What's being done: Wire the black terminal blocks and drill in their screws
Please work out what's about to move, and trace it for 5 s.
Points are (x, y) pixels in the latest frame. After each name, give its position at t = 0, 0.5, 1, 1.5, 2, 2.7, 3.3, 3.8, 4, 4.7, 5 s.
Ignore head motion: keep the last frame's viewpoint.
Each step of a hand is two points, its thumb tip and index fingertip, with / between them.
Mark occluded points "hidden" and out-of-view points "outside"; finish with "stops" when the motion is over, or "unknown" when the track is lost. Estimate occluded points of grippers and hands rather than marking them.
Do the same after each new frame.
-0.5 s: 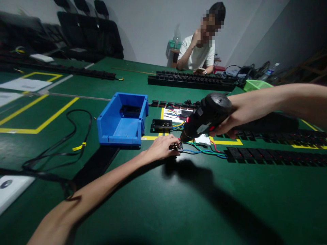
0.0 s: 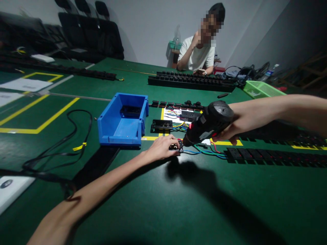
black cordless drill: (209, 122) (213, 126) (207, 123) (225, 122) (202, 161) (176, 204) stops
black terminal block: (175, 147) (175, 146) (175, 147) (175, 147) (175, 146) (176, 148) (178, 152) stops
left hand: (180, 153)/(179, 148) (180, 153)/(178, 149) (179, 153)/(177, 148) (180, 154)/(178, 148) (180, 154)/(180, 149) (180, 158)/(181, 144) (182, 160)/(184, 147) (183, 161)/(181, 152) (183, 161)/(181, 156) stops
right hand: (219, 140)/(214, 140) (221, 144)/(223, 145) (217, 142)/(215, 139) (235, 144)/(230, 143) unknown

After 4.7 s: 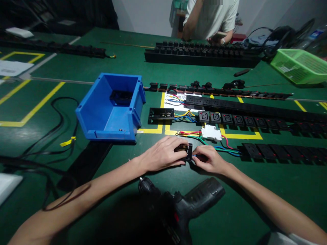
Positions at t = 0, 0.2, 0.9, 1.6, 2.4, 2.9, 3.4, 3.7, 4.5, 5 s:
black cordless drill: (178, 210) (178, 210) (178, 210) (178, 210) (178, 210) (171, 215) (225, 180) (274, 149) (244, 133) (245, 129)
black terminal block: (183, 151) (183, 150) (183, 151) (181, 150) (179, 151) (177, 151) (175, 145) (175, 143) stops
left hand: (185, 162)/(185, 156) (185, 161)/(184, 157) (184, 162)/(185, 157) (184, 162)/(181, 156) (182, 163)/(183, 157) (182, 163)/(182, 156) (180, 156)/(181, 149) (180, 152)/(181, 146) (179, 151)/(180, 143) (179, 151)/(178, 145)
right hand: (193, 159)/(194, 159) (193, 159)/(196, 160) (194, 158)/(195, 159) (192, 157)/(191, 157) (197, 194)/(189, 179) (183, 215)/(167, 202) unknown

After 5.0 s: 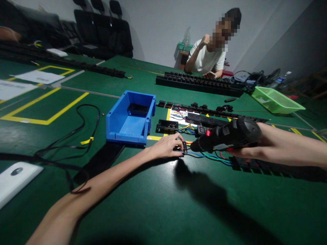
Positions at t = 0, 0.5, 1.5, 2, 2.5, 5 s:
black cordless drill: (229, 136) (226, 136) (208, 124) (209, 126) (212, 125) (204, 121)
right hand: (236, 153)/(233, 148) (232, 153)/(228, 145) (220, 139)/(212, 137) (220, 139)/(216, 140) (222, 138)/(217, 139) (217, 136)/(211, 133)

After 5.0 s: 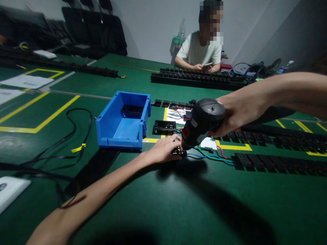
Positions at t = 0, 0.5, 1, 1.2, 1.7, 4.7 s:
right hand: (218, 139)/(210, 136) (221, 143)/(220, 141) (220, 142)/(218, 141) (222, 142)/(215, 140) stops

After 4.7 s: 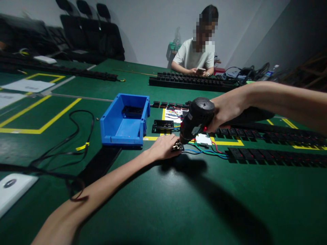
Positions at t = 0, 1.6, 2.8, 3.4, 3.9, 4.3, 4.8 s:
black cordless drill: (197, 119) (199, 119) (198, 120) (217, 115) (218, 200) (185, 206) (164, 205)
left hand: (180, 151)/(179, 142) (181, 151)/(180, 142) (178, 150)/(172, 143) (179, 152)/(179, 140) stops
right hand: (210, 133)/(206, 132) (211, 133)/(208, 132) (199, 118)/(205, 122) (230, 135)/(222, 132) (217, 202)/(198, 180) (196, 202)/(181, 185) (177, 216)/(163, 179)

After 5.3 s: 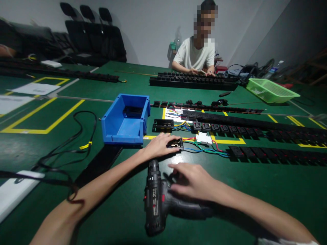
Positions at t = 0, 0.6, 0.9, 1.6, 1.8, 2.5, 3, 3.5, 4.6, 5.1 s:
left hand: (179, 150)/(179, 138) (179, 150)/(179, 138) (179, 150)/(179, 139) (179, 150)/(179, 139) (179, 150)/(178, 138) (179, 151)/(174, 141) (179, 152)/(175, 140) (171, 147)/(170, 138) (141, 133)/(141, 131) (138, 127)/(140, 127)
right hand: (176, 185)/(170, 164) (189, 141)/(189, 143) (191, 138)/(190, 137) (186, 141)/(187, 144) (184, 144)/(185, 146) (186, 144)/(189, 148) (184, 145)/(186, 149) stops

